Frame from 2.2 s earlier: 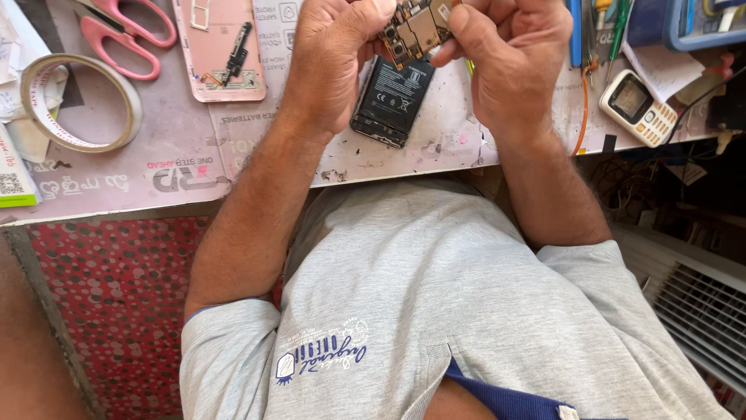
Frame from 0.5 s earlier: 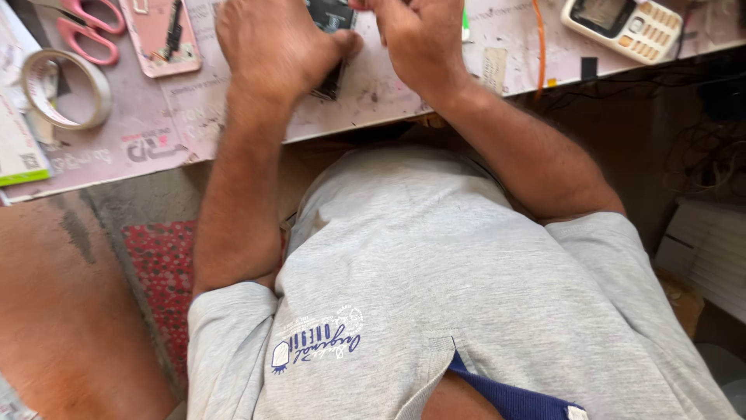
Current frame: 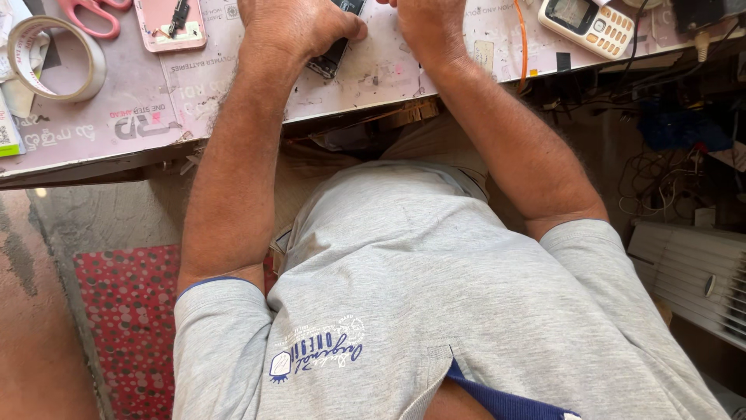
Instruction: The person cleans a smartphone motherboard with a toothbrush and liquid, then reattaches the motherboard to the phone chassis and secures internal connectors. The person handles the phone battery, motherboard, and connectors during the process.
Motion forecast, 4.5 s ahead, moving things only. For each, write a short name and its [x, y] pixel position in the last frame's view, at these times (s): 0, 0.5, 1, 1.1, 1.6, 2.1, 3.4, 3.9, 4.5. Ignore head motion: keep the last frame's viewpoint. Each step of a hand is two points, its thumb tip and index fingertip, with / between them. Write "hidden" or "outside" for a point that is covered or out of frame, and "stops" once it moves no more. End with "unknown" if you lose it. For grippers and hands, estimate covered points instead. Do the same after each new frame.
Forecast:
smartphone chassis with black battery: [339, 28] [333, 3] outside outside outside outside outside stops
left hand: [360, 31]/[320, 16] outside outside outside outside outside outside outside outside

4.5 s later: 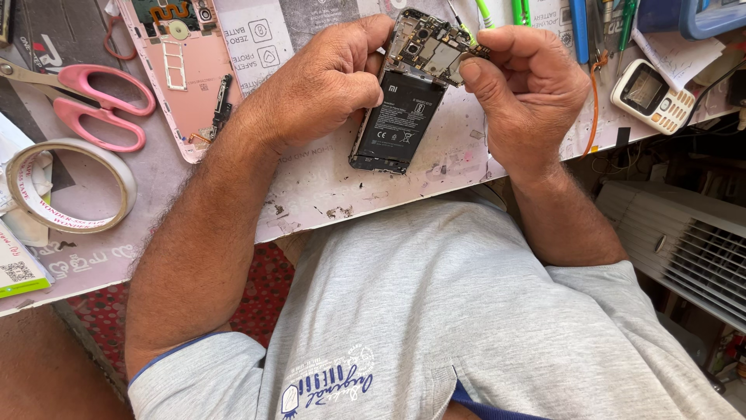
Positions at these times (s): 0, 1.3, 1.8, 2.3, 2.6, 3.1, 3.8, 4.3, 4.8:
smartphone motherboard: [434, 51] [428, 54] [441, 43] [398, 179] [404, 177] [415, 186] [441, 198] [451, 192] [447, 182]
left hand: [372, 99]/[415, 61] [388, 57]/[418, 53] [385, 59]/[413, 63] [372, 59]/[403, 70] [372, 100]/[407, 41] [382, 101]/[413, 46] [380, 95]/[420, 40] stops
right hand: [469, 70]/[487, 43] [454, 60]/[468, 32] [473, 48]/[485, 22] [424, 171]/[405, 65] [428, 167]/[399, 64] [437, 177]/[404, 80] [461, 189]/[446, 89] [475, 183]/[457, 89] [471, 174]/[452, 75]

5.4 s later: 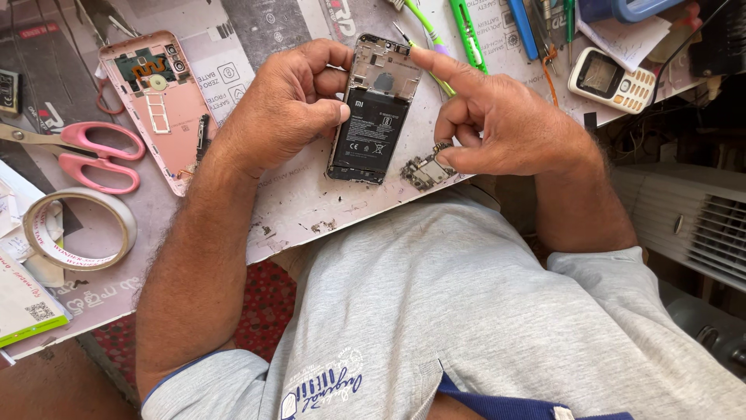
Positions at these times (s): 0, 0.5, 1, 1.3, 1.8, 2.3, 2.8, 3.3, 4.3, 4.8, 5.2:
smartphone motherboard: [428, 170] [391, 60] [387, 67] [392, 71] [386, 74] [384, 75] [387, 74] [418, 62] [412, 68] [399, 69] [401, 68]
left hand: [344, 113]/[371, 71] [341, 112]/[366, 75] [337, 114]/[369, 74] [339, 115]/[367, 77] [341, 115]/[368, 75] [337, 124]/[367, 79] [341, 127]/[369, 77] [344, 128]/[371, 77] [347, 129]/[369, 73] [349, 120]/[366, 77] [359, 111]/[356, 71]
right hand: [450, 159]/[418, 54] [420, 69]/[428, 45] [415, 70]/[424, 45] [418, 73]/[429, 45] [405, 71]/[414, 40] [400, 71]/[408, 49] [405, 65]/[412, 40] [435, 62]/[451, 32] [436, 73]/[452, 51] [414, 61]/[428, 39] [408, 61]/[423, 40]

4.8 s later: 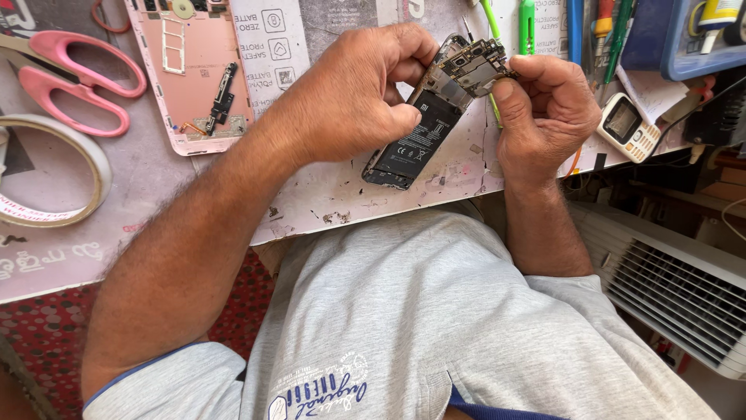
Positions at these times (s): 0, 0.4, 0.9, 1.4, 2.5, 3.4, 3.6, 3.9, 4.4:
smartphone motherboard: [477, 68] [475, 66] [479, 63] [466, 70] [453, 76] [448, 78] [448, 79] [449, 82] [450, 87]
left hand: [406, 108]/[439, 65] [423, 102]/[435, 57] [423, 103]/[439, 56] [402, 94]/[430, 56] [407, 103]/[432, 63] [409, 102]/[434, 64] [409, 104]/[438, 65] [410, 96]/[438, 71] [437, 90]/[441, 65]
right hand: [496, 63]/[521, 45] [487, 61]/[510, 43] [495, 73]/[515, 58] [496, 85]/[517, 67] [486, 85]/[500, 73] [477, 86]/[493, 72] [471, 91]/[493, 74] [471, 92]/[491, 74] [460, 97]/[487, 72]

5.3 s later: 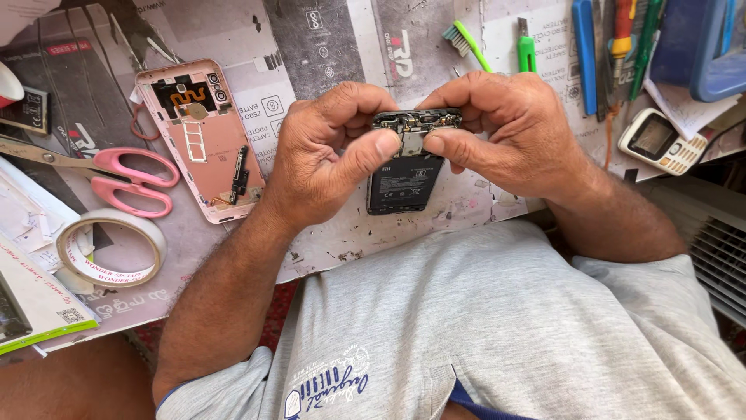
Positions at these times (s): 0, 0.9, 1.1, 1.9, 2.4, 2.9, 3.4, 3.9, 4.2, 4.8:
smartphone chassis with black battery: [408, 163] [399, 163] [396, 173] [402, 173] [401, 175] [402, 177] [400, 180] [399, 181] [399, 185] [397, 177]
smartphone motherboard: [414, 131] [404, 135] [401, 147] [407, 148] [408, 152] [408, 154] [406, 156] [406, 156] [409, 158] [401, 140]
left hand: [393, 143]/[399, 121] [379, 141]/[395, 117] [380, 141]/[395, 119] [392, 157]/[399, 130] [392, 163]/[404, 137] [397, 159]/[403, 139] [394, 153]/[397, 138] [395, 153]/[391, 131] [394, 155]/[391, 122] [389, 145]/[389, 136]
right hand: [431, 143]/[425, 113] [416, 134]/[418, 118] [418, 143]/[418, 128] [418, 148]/[421, 118] [419, 160]/[422, 129] [413, 153]/[416, 132] [406, 149]/[417, 134] [418, 161]/[414, 126] [420, 157]/[421, 132] [411, 148]/[403, 111]

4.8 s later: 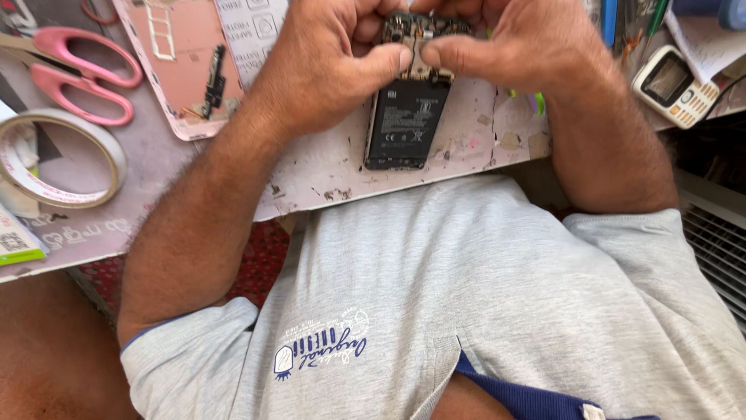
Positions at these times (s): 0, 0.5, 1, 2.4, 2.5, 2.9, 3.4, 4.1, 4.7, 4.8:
smartphone chassis with black battery: [413, 93] [438, 95] [440, 93] [439, 88] [440, 88] [436, 86] stops
smartphone motherboard: [421, 49] [446, 48] [447, 41] [446, 37] [446, 38] [444, 39] stops
left hand: [408, 52]/[409, 41] [392, 56]/[423, 41] [405, 54]/[426, 33] [403, 59]/[423, 30] [403, 60]/[424, 31] [400, 56]/[423, 28] [394, 59]/[409, 40] [397, 60]/[409, 41] [398, 59]/[409, 42] [398, 54]/[414, 34]
right hand: [431, 59]/[424, 19] [461, 49]/[457, 5] [462, 40]/outside [459, 39]/outside [459, 38]/outside [455, 39]/outside [447, 43]/outside [441, 46]/[439, 4] [447, 47]/[445, 4] [451, 43]/outside

